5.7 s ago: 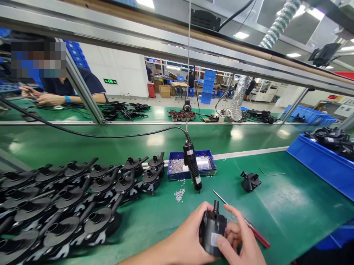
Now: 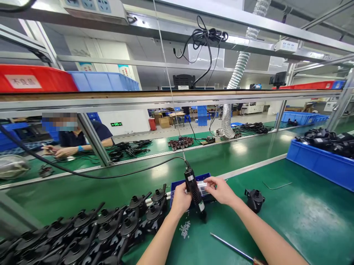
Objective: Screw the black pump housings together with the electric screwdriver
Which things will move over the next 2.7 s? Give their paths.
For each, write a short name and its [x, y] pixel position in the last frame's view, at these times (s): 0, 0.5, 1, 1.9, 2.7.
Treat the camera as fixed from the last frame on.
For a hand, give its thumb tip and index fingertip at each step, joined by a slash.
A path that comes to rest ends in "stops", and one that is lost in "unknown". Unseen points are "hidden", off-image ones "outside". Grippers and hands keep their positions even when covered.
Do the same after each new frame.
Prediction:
black pump housing: [254, 200] [254, 200] [244, 214] [222, 244] [223, 242]
small silver label sticker: hidden hidden [220, 170] [236, 224] [221, 252]
left hand: [196, 190]/[198, 185] [195, 190]/[197, 186] [191, 190]/[192, 186] [227, 262]/[216, 227] [223, 251]/[215, 226]
right hand: [203, 186]/[205, 186] [203, 185]/[206, 187] [226, 184]/[221, 176] [241, 220]/[241, 232] [223, 241]/[230, 262]

